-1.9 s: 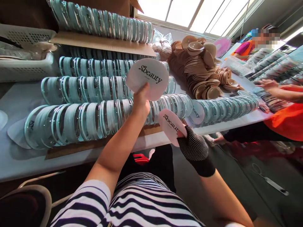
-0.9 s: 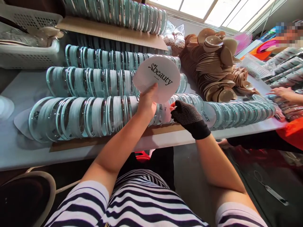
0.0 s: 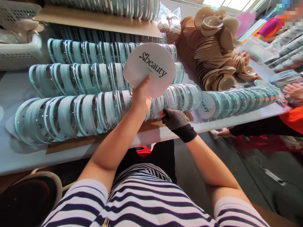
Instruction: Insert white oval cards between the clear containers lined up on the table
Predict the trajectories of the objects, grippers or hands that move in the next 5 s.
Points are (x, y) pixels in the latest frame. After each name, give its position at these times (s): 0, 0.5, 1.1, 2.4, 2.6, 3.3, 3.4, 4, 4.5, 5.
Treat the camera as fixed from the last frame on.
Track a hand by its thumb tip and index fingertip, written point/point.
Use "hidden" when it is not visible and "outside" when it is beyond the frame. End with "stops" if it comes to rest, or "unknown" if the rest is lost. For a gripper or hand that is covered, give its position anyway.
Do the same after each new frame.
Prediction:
stack of white oval cards: (150, 69) (152, 68) (149, 80) (127, 70) (126, 69) (128, 68) (127, 68) (123, 67) (127, 69) (103, 67)
white oval card: hidden hidden (154, 80) (153, 109) (150, 99) (147, 102) (145, 101) hidden hidden hidden
white oval card: hidden hidden hidden hidden hidden hidden hidden hidden (132, 69) (163, 96)
left hand: (151, 74)/(142, 65) (157, 76)/(151, 68) (155, 86)/(148, 81) (134, 76)/(124, 66) (132, 76)/(124, 66) (128, 74)/(123, 65) (127, 74)/(122, 66) (126, 72)/(121, 64) (134, 77)/(125, 71) (109, 73)/(100, 63)
right hand: (164, 113)/(162, 114) (174, 92)/(170, 93) (166, 96)/(167, 81) (160, 104)/(156, 101) (155, 101)/(153, 99) (151, 102)/(149, 102) (148, 102)/(147, 103) (143, 93)/(142, 88) (156, 75)/(159, 51) (168, 102)/(174, 91)

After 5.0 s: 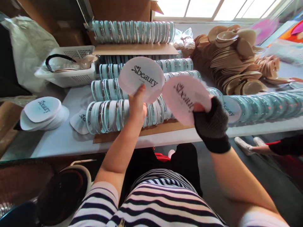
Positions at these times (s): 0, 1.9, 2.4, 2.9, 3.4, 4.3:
stack of white oval cards: (142, 79) (141, 79) (128, 81) (122, 79) stops
white oval card: hidden (141, 79) (168, 74) (145, 112) (143, 108) hidden
left hand: (146, 83)/(138, 77) (145, 83)/(140, 80) (133, 84)/(129, 78) (122, 82)/(118, 77) (117, 79)/(118, 76) (126, 83)/(123, 80)
right hand: (192, 103)/(196, 95) (171, 84)/(172, 78) (172, 88)/(178, 76) (148, 116)/(147, 102) (145, 110)/(146, 111) (153, 84)/(155, 74)

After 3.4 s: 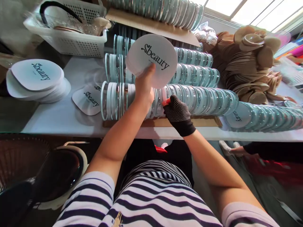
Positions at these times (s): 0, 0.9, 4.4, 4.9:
stack of white oval cards: (151, 61) (156, 58) (133, 58) (120, 57)
white oval card: hidden hidden (134, 57) (163, 60)
left hand: (149, 56)/(146, 53) (159, 64)/(154, 59) (138, 65)/(131, 57) (134, 70)/(126, 61)
right hand: (167, 101)/(165, 102) (189, 72)/(192, 61) (168, 82)/(169, 73) (174, 77)/(179, 66)

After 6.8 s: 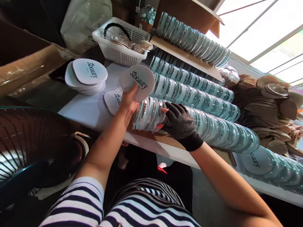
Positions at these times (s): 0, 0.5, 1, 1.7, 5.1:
stack of white oval cards: (137, 83) (137, 83) (136, 83) (145, 82) hidden
left hand: (137, 84)/(135, 79) (137, 85)/(135, 79) (136, 85)/(133, 78) (147, 91)/(138, 80) unknown
right hand: (158, 126)/(162, 109) (160, 128)/(163, 110) (165, 124)/(162, 118) (168, 98)/(184, 69) (140, 123)/(145, 98)

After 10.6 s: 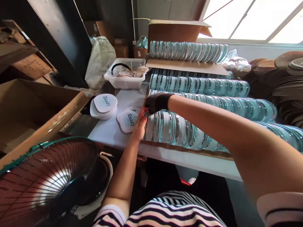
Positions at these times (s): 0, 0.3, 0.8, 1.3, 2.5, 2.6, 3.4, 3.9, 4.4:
left hand: (145, 116)/(144, 106) (144, 116)/(146, 107) (145, 115)/(146, 106) (160, 124)/(159, 116) (178, 131)/(179, 120) (177, 131)/(178, 120) (185, 133)/(188, 121) (195, 135)/(194, 122) (194, 135)/(191, 121)

